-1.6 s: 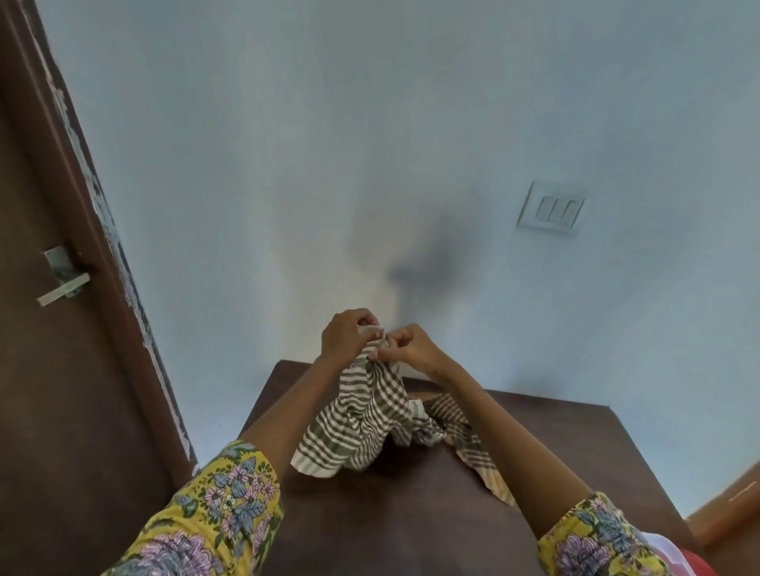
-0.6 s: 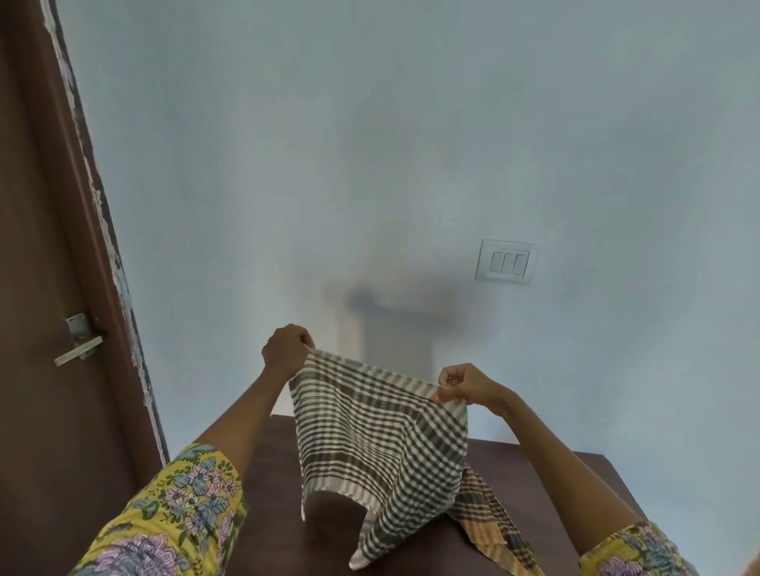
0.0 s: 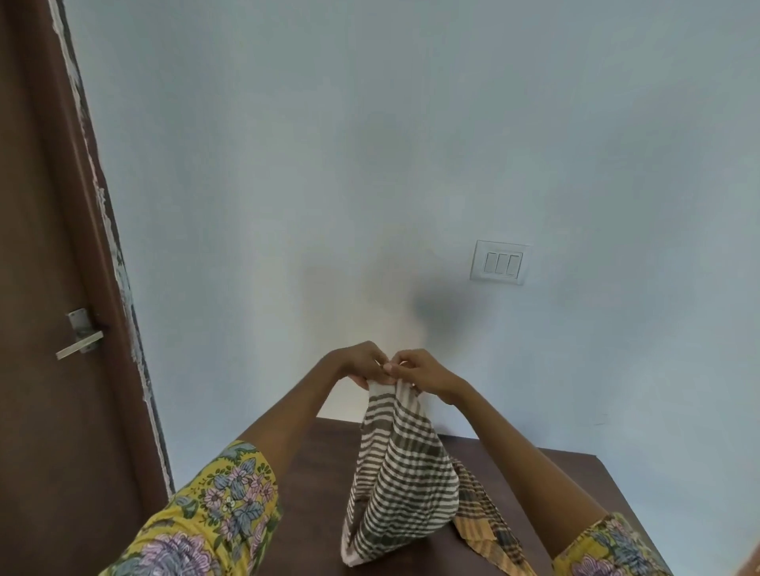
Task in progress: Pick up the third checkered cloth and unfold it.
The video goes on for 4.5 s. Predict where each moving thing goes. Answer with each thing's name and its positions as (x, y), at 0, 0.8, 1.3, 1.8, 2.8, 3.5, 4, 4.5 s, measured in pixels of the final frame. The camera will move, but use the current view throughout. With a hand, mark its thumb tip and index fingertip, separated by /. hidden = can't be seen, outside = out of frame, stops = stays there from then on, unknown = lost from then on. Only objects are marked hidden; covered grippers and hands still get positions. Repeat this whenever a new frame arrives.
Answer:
green and white checkered cloth: (398, 475) (327, 471) (362, 476) (350, 463) (368, 482) (376, 479) (386, 474) (386, 442)
left hand: (391, 380)/(393, 376) (349, 377)/(342, 374) (354, 385)/(352, 383) (331, 394)/(324, 397) (363, 414)/(364, 431) (309, 415)/(305, 417) (359, 455)/(363, 447) (335, 367)/(339, 369)
right hand: (383, 366)/(389, 375) (403, 421)/(402, 408) (387, 449)/(395, 442) (402, 418)/(409, 417) (378, 420)/(376, 412) (412, 393)/(404, 392) (414, 379)/(395, 383) (466, 381)/(463, 377)

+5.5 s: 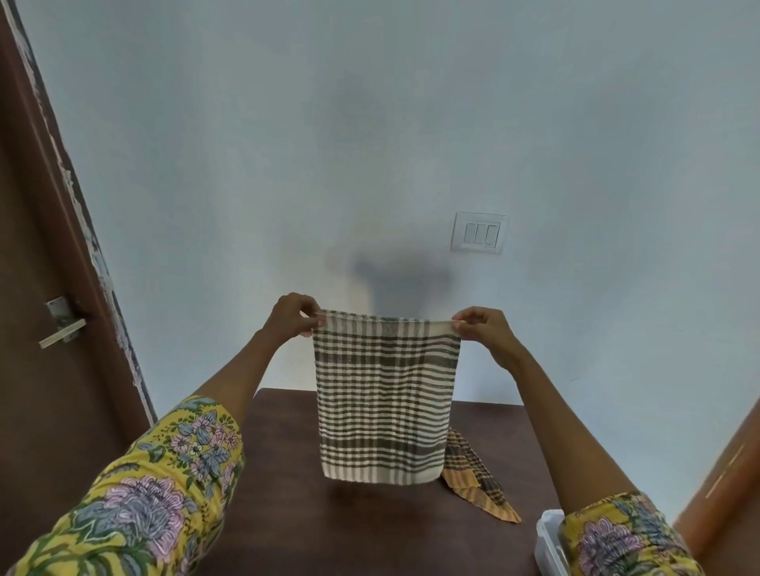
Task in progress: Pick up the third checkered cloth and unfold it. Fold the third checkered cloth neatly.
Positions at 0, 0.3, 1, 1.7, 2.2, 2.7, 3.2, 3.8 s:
green and white checkered cloth: (384, 398) (412, 401) (347, 526) (341, 542) (337, 535) (343, 537) (349, 538) (349, 546)
left hand: (320, 325)/(317, 320) (340, 328)/(343, 320) (245, 502)/(238, 496) (320, 545)/(299, 519) (314, 545)/(294, 516) outside outside outside
right hand: (454, 326)/(453, 323) (471, 323)/(475, 316) outside (431, 523)/(450, 524) (425, 515)/(437, 528) (446, 537)/(448, 555) (452, 544)/(451, 555) (447, 562)/(459, 568)

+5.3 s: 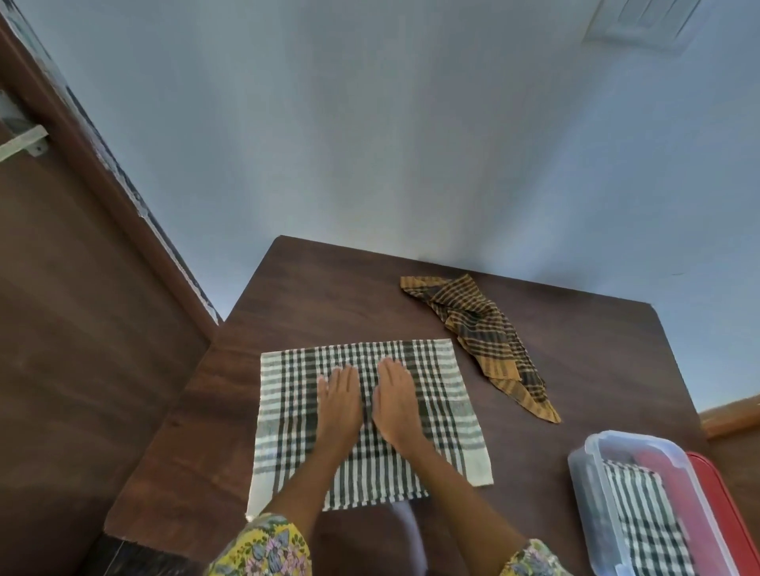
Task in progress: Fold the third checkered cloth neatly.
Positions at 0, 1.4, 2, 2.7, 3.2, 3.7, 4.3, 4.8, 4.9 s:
green and white checkered cloth: (368, 422) (351, 299) (382, 284) (376, 252) (381, 259) (424, 292) (422, 300) (386, 244) (389, 256)
left hand: (351, 390)/(350, 361) (236, 244)/(246, 246) (399, 44)/(407, 51) (396, 90)/(389, 81) (338, 164)/(327, 148) (358, 226)/(368, 217) (442, 197)/(440, 202) (409, 177)/(412, 175) (416, 183)/(420, 183)
right hand: (380, 383)/(384, 357) (462, 240)/(464, 235) (399, 94)/(401, 75) (416, 52)/(445, 54) (448, 198)/(452, 205) (486, 243)/(487, 229) (456, 308)/(466, 299) (423, 271)/(450, 228) (412, 261)/(427, 236)

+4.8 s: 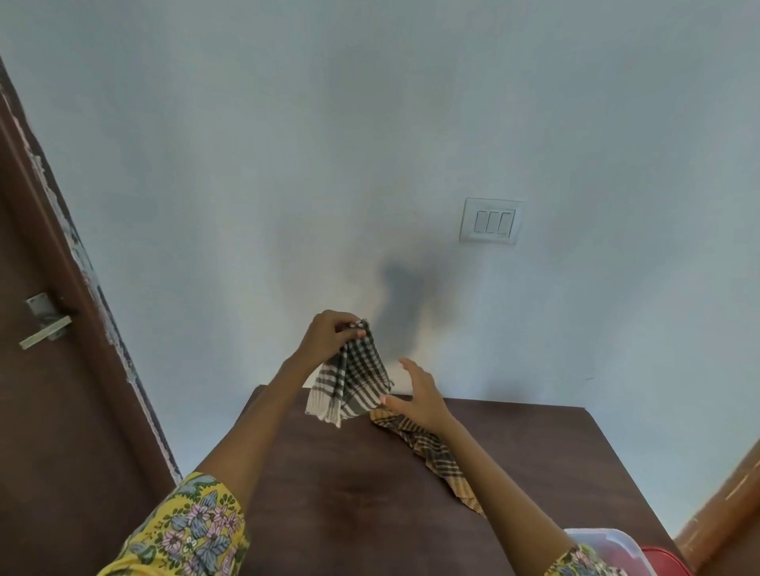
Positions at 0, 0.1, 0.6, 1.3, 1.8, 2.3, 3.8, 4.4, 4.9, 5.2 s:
green and white checkered cloth: (350, 380) (354, 389) (328, 408) (309, 400) (341, 431) (333, 394) (350, 413) (372, 564) (374, 568) outside
left hand: (361, 332)/(364, 330) (367, 335)/(370, 335) (283, 344)/(287, 347) (313, 328)/(317, 331) (341, 340)/(349, 344) (330, 307)/(337, 309) (279, 362)/(286, 364) (292, 503)/(297, 511) (382, 573)/(373, 533) (352, 547)/(330, 516)
right hand: (381, 398)/(398, 363) (372, 392)/(382, 371) (396, 432)/(404, 451) (378, 422)/(383, 392) (367, 420)/(370, 418) (362, 432)/(369, 428) (428, 401)/(423, 401) (438, 496)/(439, 504) (382, 548)/(389, 520) (408, 543)/(426, 511)

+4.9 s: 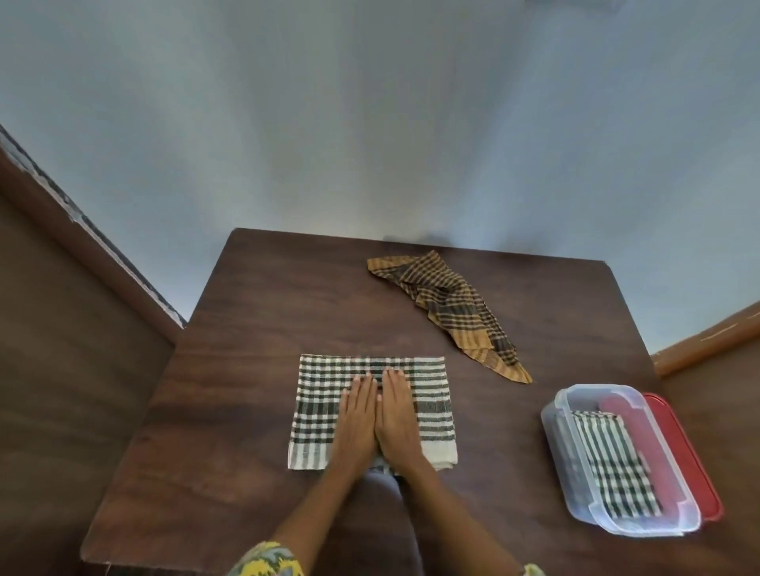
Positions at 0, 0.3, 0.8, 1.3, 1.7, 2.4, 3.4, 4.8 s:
green and white checkered cloth: (373, 411) (371, 416) (372, 407) (392, 314) (398, 322) (382, 374) (403, 415) (419, 390)
left hand: (381, 416)/(371, 381) (350, 392)/(326, 365) (333, 353)/(322, 353) (383, 272)/(398, 287) (410, 289)/(403, 276) (351, 376)/(344, 345) (391, 375)/(374, 351) (374, 385)/(392, 380)
right hand: (381, 396)/(388, 371) (406, 390)/(426, 362) (423, 366)/(435, 367) (389, 286)/(395, 291) (396, 306)/(401, 265) (417, 342)/(414, 341) (435, 389)/(475, 363) (465, 389)/(451, 387)

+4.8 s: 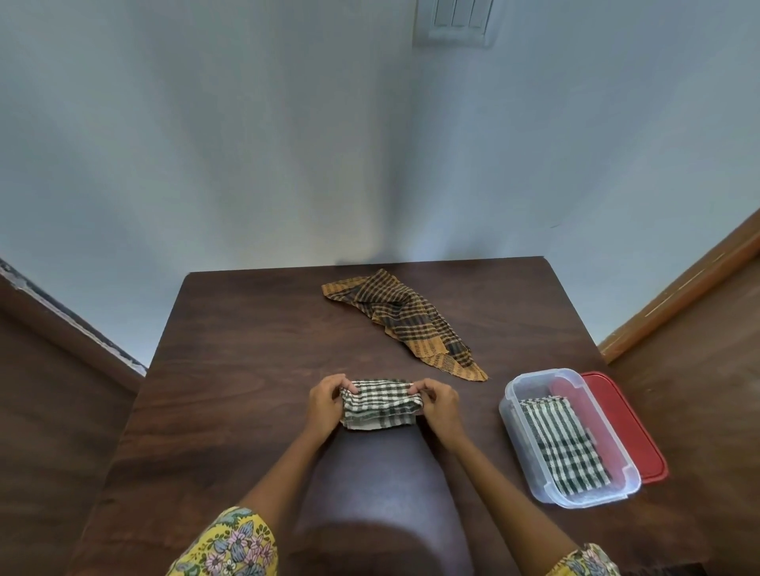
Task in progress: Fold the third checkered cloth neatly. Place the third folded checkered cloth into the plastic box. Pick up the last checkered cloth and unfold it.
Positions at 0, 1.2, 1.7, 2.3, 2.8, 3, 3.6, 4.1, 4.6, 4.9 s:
green and white checkered cloth: (381, 404) (382, 427) (440, 362) (575, 435) (563, 443) (566, 452) (546, 436) (558, 439) (564, 429) (564, 429)
left hand: (338, 406)/(354, 397) (393, 400)/(370, 388) (442, 350)/(446, 345) (564, 438)/(556, 388) (562, 463)/(536, 402) (574, 461)/(543, 393) (549, 461)/(535, 404) (560, 455)/(548, 403) (400, 361)/(403, 348) (330, 343)/(333, 340)
right hand: (426, 395)/(412, 396) (392, 399)/(422, 363) (439, 351)/(444, 349) (590, 434)/(587, 410) (579, 425)/(577, 379) (563, 454)/(559, 386) (556, 449)/(554, 401) (559, 451)/(561, 400) (449, 341)/(448, 332) (437, 343)/(438, 340)

